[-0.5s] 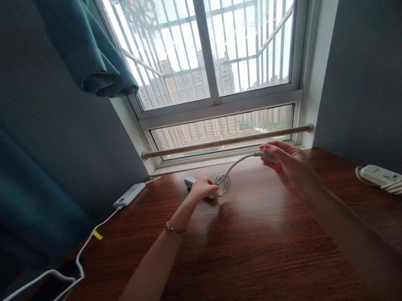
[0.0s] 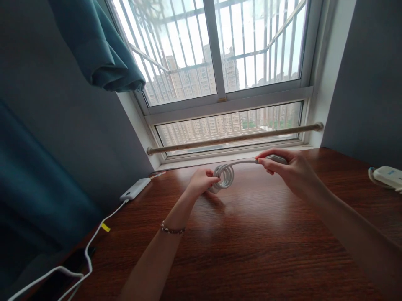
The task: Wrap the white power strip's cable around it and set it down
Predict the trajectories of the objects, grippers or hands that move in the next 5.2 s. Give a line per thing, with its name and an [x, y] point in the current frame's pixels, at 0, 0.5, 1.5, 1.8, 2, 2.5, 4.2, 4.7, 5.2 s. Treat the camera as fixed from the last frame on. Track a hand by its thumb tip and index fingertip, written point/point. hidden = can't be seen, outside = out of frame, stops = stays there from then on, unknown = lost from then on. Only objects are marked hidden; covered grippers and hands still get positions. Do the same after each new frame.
white power strip with blue sockets and cable: [210, 186] [212, 183] [206, 182] [211, 183] [213, 184] [227, 193] [226, 186] [238, 190] [239, 193]
right hand: [260, 161]/[258, 161] [269, 166]/[265, 166] [264, 164]/[263, 165] [261, 160]/[263, 161] [254, 165]/[256, 166] [235, 185]/[240, 174] [245, 192]/[240, 196] [267, 189]/[271, 198] [265, 190]/[272, 201]

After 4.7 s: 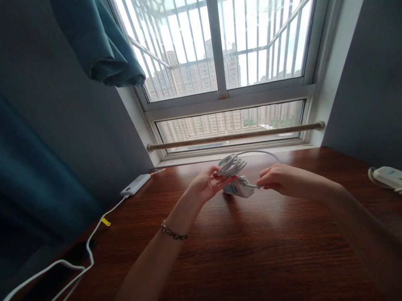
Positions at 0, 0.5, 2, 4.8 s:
white power strip with blue sockets and cable: [237, 187] [238, 191] [247, 183] [174, 155]
right hand: [267, 186]/[270, 195] [265, 188]/[272, 199] [248, 176]/[250, 165] [297, 160]/[291, 157]

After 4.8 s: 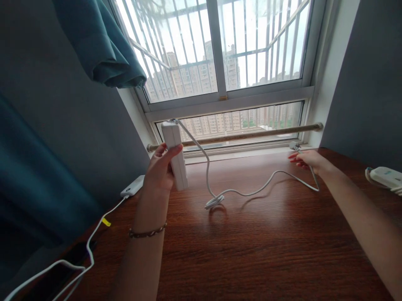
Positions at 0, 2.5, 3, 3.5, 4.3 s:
white power strip with blue sockets and cable: [175, 156] [114, 165] [120, 158] [130, 150] [209, 160]
left hand: [183, 148]/[175, 144] [111, 154]/[105, 158] [132, 150]/[115, 147] [144, 152]/[126, 138] [219, 180]/[211, 152]
right hand: [295, 160]/[289, 158] [304, 160]/[309, 160] unknown

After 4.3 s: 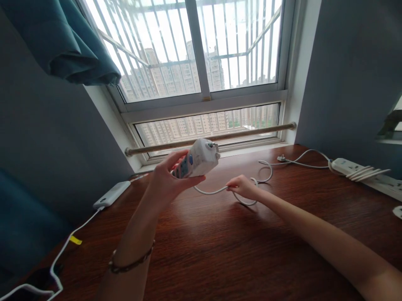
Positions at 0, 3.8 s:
white power strip with blue sockets and cable: [193, 161] [164, 158]
left hand: [202, 179]/[194, 153] [179, 159]/[161, 145]

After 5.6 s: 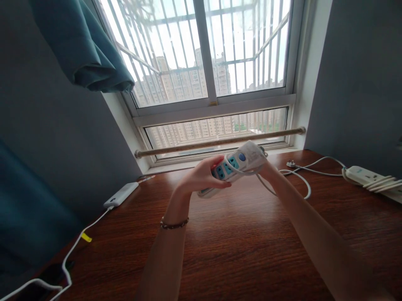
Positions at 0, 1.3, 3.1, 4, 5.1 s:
white power strip with blue sockets and cable: [232, 168] [227, 167] [237, 171] [215, 164] [227, 162]
left hand: [231, 185]/[234, 164] [228, 177]/[226, 159] [238, 182]/[241, 178] [223, 163]/[217, 159] [232, 166]/[221, 156]
right hand: [235, 158]/[233, 165] [227, 166]/[228, 175] [226, 168]/[224, 178] [238, 171]/[244, 173] unknown

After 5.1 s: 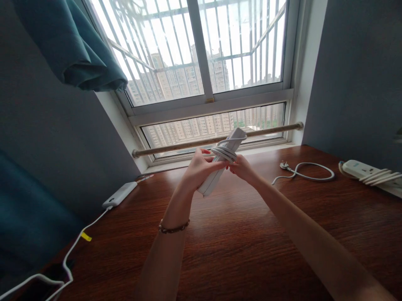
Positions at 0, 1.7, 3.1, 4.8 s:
white power strip with blue sockets and cable: [222, 160] [231, 148] [242, 146] [235, 149]
left hand: [227, 164]/[217, 153] [230, 171]/[219, 144] [234, 176]/[227, 143] [226, 167]/[227, 148]

